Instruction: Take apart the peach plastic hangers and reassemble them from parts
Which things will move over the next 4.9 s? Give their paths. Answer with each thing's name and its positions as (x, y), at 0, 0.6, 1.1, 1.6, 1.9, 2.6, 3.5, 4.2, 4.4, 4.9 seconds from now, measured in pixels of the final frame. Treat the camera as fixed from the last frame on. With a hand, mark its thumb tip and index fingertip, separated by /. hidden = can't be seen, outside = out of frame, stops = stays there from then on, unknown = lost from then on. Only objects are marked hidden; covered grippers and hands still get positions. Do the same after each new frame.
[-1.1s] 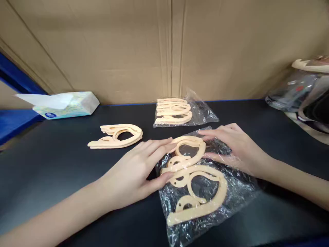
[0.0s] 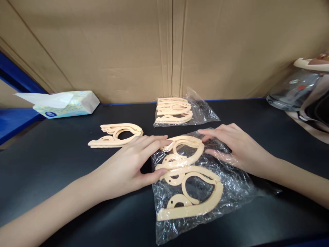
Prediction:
clear plastic bag of peach hangers: (198, 184) (192, 175) (188, 169) (188, 168) (188, 168) (188, 168) (193, 169) (192, 175) stops
peach folding plastic hanger: (118, 134) (118, 134) (118, 134) (118, 134) (118, 134) (118, 134) (130, 125) (189, 161) (192, 158) (193, 156)
left hand: (166, 170)/(172, 144) (165, 175)/(180, 150) (164, 173)/(177, 147) (157, 165)/(172, 140) (134, 139)/(135, 107) (113, 144)/(115, 125) (127, 140)/(123, 108) (178, 182)/(174, 142) (177, 178)/(176, 137) (175, 172)/(176, 138)
right hand: (206, 149)/(199, 133) (220, 130)/(214, 118) (215, 137)/(207, 127) (213, 138)/(208, 128) (215, 135)/(210, 126) (216, 135)/(210, 128) (220, 133)/(214, 127) (209, 161)/(222, 166) (211, 156)/(225, 164) (212, 153)/(220, 163)

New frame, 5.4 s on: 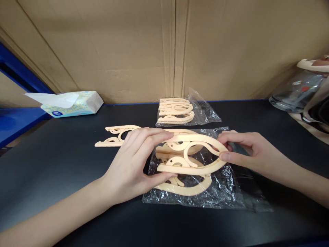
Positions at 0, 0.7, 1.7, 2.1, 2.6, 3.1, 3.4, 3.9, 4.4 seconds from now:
peach folding plastic hanger: (194, 154) (198, 175) (252, 163) (229, 172) (215, 172) (207, 174) (197, 175) (187, 176) (184, 176)
left hand: (176, 169)/(173, 137) (189, 192)/(188, 155) (150, 182)/(173, 147) (151, 180)/(173, 147) (151, 184)/(172, 146) (153, 184)/(172, 147) unknown
right hand: (214, 155)/(219, 156) (205, 195)/(194, 163) (261, 171)/(230, 141) (242, 185)/(218, 154) (229, 188)/(209, 152) (235, 181)/(209, 133) (225, 183)/(203, 135) (217, 184)/(196, 142) (213, 184)/(195, 147)

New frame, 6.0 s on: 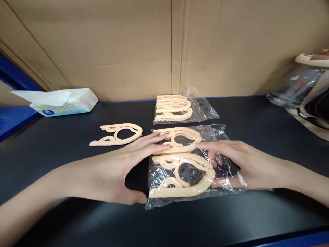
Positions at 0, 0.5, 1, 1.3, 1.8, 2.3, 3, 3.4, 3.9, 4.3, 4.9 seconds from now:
peach folding plastic hanger: (118, 134) (118, 134) (118, 134) (118, 134) (120, 125) (187, 154) (194, 163) (192, 162) (195, 166) stops
left hand: (139, 192)/(169, 145) (151, 194)/(176, 145) (134, 170)/(148, 123) (113, 140)/(117, 117) (120, 130)/(111, 120) (170, 171)/(171, 138) (182, 181)/(179, 145) (181, 180)/(175, 142) (184, 185)/(177, 140) (183, 179)/(178, 139) (183, 182)/(178, 138)
right hand: (212, 180)/(194, 146) (212, 179)/(194, 147) (215, 173)/(198, 138) (215, 153)/(202, 125) (218, 133)/(210, 116) (219, 148)/(214, 153) (216, 160)/(221, 168) (214, 164)/(216, 165) (215, 170)/(222, 172) (214, 166)/(221, 171) (214, 168)/(223, 172)

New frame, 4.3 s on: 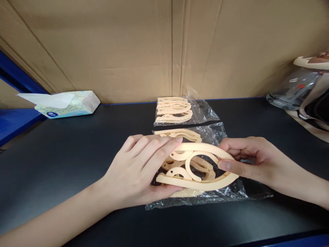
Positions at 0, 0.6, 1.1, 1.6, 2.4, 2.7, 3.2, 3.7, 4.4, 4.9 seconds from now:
peach folding plastic hanger: (197, 166) (197, 166) (197, 168) (197, 165) (196, 166) (196, 162) (199, 168) (236, 125) (239, 151) (211, 153)
left hand: (183, 180)/(179, 140) (183, 183)/(178, 140) (184, 190)/(180, 140) (183, 182)/(179, 138) (182, 182)/(181, 139) (185, 183)/(181, 139) (190, 187)/(186, 144) (162, 178)/(167, 127) (160, 188)/(168, 139) (156, 187)/(169, 140)
right hand: (214, 167)/(220, 172) (213, 168)/(223, 173) (215, 169)/(221, 173) (212, 166)/(220, 171) (214, 169)/(223, 171) (213, 190)/(209, 137) (204, 183)/(200, 150) (243, 140)/(241, 89) (246, 161)/(228, 128) (219, 170)/(208, 132)

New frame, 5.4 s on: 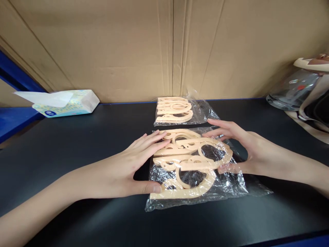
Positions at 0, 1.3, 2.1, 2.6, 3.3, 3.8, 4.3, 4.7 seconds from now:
peach folding plastic hanger: (202, 154) (189, 153) (183, 153) (186, 153) (181, 148) hidden hidden hidden
right hand: (218, 171)/(207, 120) (213, 162)/(201, 127) (207, 163)/(198, 128) (217, 146)/(207, 144) (223, 137)/(210, 121) (219, 157)/(204, 116) (211, 160)/(195, 143) (210, 158)/(195, 135)

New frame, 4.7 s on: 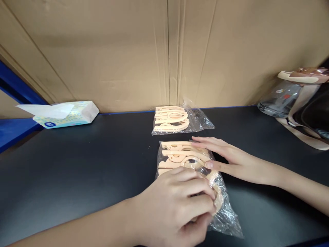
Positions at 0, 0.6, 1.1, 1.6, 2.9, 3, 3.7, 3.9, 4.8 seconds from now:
clear plastic bag of peach hangers: (192, 182) (202, 184) (203, 178) (242, 126) (184, 115) (180, 116) (172, 117) stops
left hand: (208, 209)/(214, 216) outside/(213, 228) (232, 227)/(227, 214) (192, 109)/(203, 102) (171, 140)/(174, 131) (169, 137)/(170, 130) (161, 130)/(161, 118) (162, 130)/(162, 118) (168, 156)/(155, 126)
right hand: (206, 167)/(191, 144) (212, 168)/(207, 163) (208, 154)/(198, 140) (246, 105)/(236, 99) (189, 102)/(184, 101) (186, 104)/(182, 103) (174, 103)/(174, 105) (171, 110)/(171, 109) (175, 110)/(169, 99)

